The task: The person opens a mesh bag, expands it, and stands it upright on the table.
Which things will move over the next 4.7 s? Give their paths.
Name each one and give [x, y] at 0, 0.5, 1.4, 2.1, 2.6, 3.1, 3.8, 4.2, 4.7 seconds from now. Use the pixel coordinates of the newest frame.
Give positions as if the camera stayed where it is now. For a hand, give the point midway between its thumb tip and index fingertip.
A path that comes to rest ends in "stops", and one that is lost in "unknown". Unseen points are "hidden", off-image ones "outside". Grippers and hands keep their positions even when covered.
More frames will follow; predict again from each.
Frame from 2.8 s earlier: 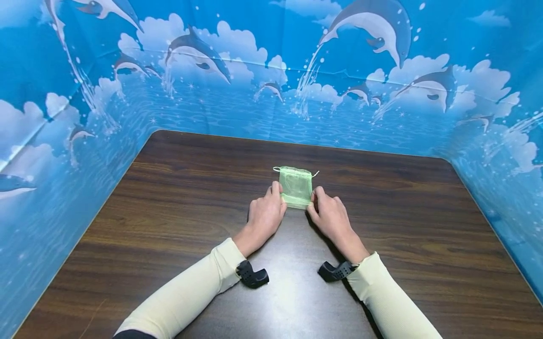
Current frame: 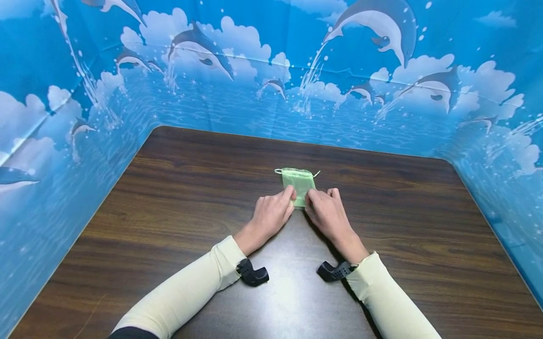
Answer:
green mesh drawstring bag: [300, 186] [300, 185] [299, 186] [303, 186] [299, 186] [300, 185] [300, 186] [298, 181] [306, 177]
left hand: [284, 199] [279, 195] [279, 194] [287, 197] [277, 197] [276, 199] [276, 191] [277, 188] [282, 184]
right hand: [304, 201] [310, 203] [310, 200] [313, 200] [308, 202] [312, 205] [315, 192] [309, 192] [312, 187]

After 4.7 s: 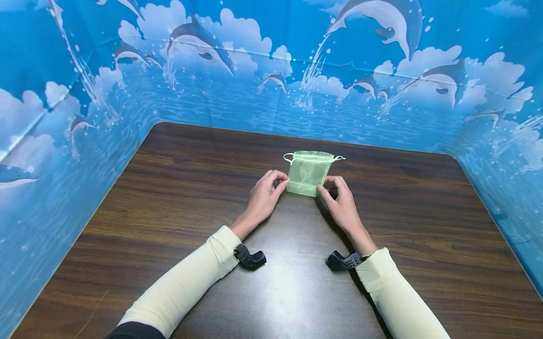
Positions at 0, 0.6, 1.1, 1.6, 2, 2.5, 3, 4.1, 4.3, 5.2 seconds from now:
green mesh drawstring bag: [308, 173] [310, 180] [310, 184] [304, 173] [301, 166] [300, 165] [308, 177] stops
right hand: [313, 184] [314, 186] [317, 186] [315, 182] [317, 178] [325, 175] [326, 178] [311, 186] stops

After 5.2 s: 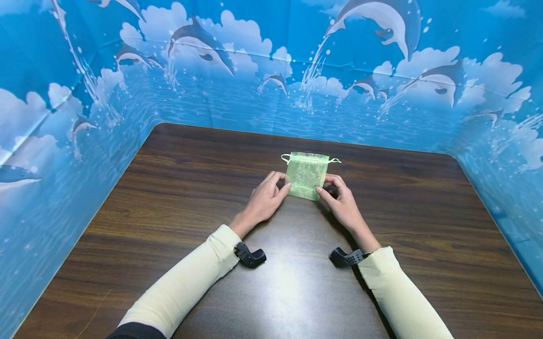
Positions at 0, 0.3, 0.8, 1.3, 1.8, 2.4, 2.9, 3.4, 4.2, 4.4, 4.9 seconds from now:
green mesh drawstring bag: [306, 175] [311, 174] [310, 174] [303, 181] [305, 184] [300, 183] stops
left hand: [284, 181] [289, 188] [288, 181] [283, 177] [286, 184] [289, 186] [282, 189] [284, 194] [280, 194] [285, 194] [274, 187]
right hand: [312, 184] [317, 183] [317, 182] [305, 189] [304, 188] [314, 188] [311, 198] [310, 199] [312, 200] [311, 200] [312, 189]

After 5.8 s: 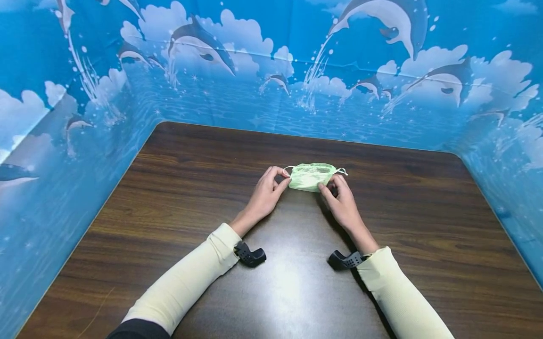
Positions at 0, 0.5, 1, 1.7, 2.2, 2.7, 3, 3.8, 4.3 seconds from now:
green mesh drawstring bag: [311, 177] [310, 179] [309, 176] [308, 181] [308, 187] stops
left hand: [284, 177] [282, 173] [296, 173] [295, 176] stops

